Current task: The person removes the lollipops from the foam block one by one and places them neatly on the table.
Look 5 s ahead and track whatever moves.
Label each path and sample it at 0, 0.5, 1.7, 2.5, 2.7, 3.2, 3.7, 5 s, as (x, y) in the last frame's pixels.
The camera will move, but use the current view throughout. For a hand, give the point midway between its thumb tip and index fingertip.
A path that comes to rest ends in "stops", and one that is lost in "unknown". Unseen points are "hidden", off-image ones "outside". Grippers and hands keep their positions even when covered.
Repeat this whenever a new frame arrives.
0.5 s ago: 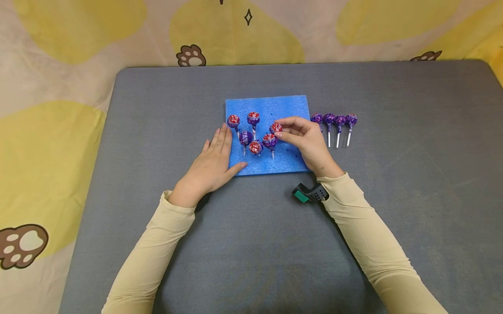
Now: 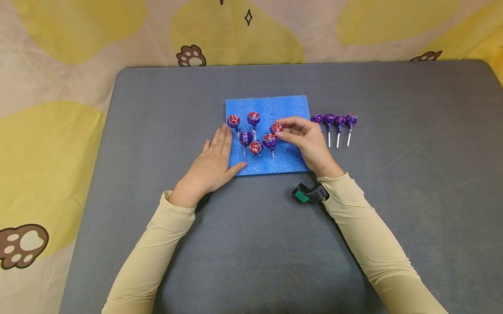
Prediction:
purple wrapped lollipop: (276, 130) (277, 130) (279, 129) (280, 128) (281, 127) (295, 117) (327, 104) (364, 108)
right hand: (273, 129) (275, 128) (279, 125) (280, 124) (281, 123) (296, 111) (330, 97) (368, 102)

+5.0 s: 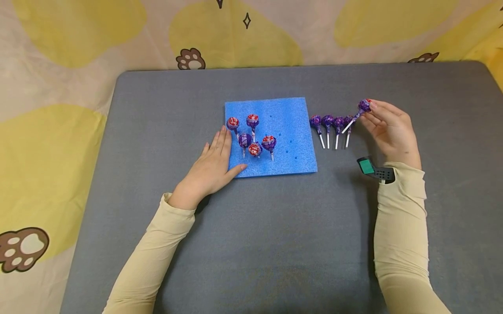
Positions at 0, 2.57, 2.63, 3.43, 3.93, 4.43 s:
purple wrapped lollipop: (362, 109) (359, 128) stops
right hand: (366, 103) (360, 119) (360, 119) (369, 111) (349, 107) (322, 115)

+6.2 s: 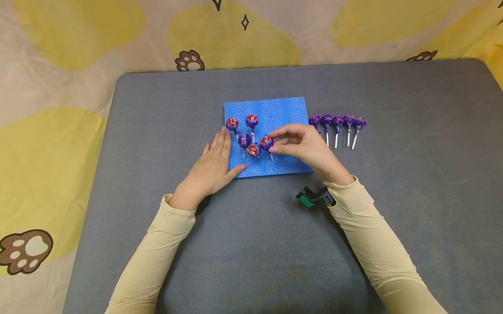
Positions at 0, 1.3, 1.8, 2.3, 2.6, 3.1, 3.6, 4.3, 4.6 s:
purple wrapped lollipop: (267, 145) (274, 139) (299, 143) (328, 147) (335, 148) (331, 151) (321, 153) stops
right hand: (267, 143) (270, 136) (299, 138) (326, 138) (332, 139) (328, 143) stops

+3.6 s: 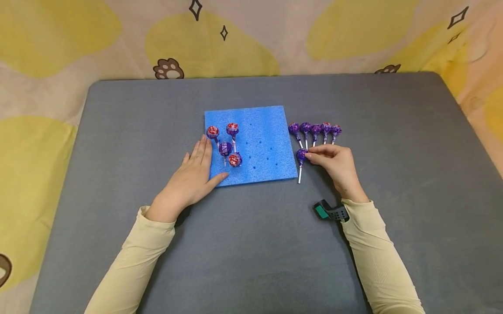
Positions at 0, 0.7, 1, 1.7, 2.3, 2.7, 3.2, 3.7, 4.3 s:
purple wrapped lollipop: (235, 160) (235, 160) (235, 160) (235, 160) (235, 160) (235, 160) (235, 160) (236, 159) (247, 151)
right hand: (305, 153) (305, 152) (307, 152) (305, 149) (265, 157) (245, 159) (235, 160) (233, 159) (247, 147)

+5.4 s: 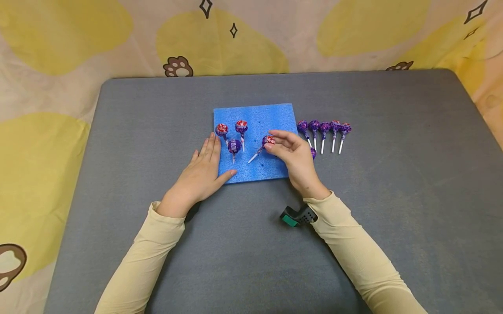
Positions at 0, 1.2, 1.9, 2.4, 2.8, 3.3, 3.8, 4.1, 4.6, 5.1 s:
purple wrapped lollipop: (266, 145) (308, 154) (322, 156) stops
right hand: (265, 140) (309, 145) (321, 148) (321, 148) (320, 150) (319, 149) (319, 148) stops

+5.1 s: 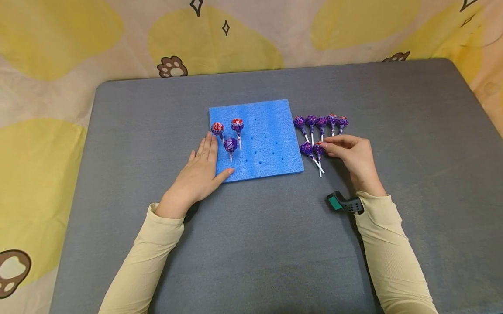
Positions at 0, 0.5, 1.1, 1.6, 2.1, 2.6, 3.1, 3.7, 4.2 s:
right hand: (320, 142) (323, 140) (323, 139) (313, 139) (289, 139) (263, 138) (247, 138) (236, 136) (235, 138)

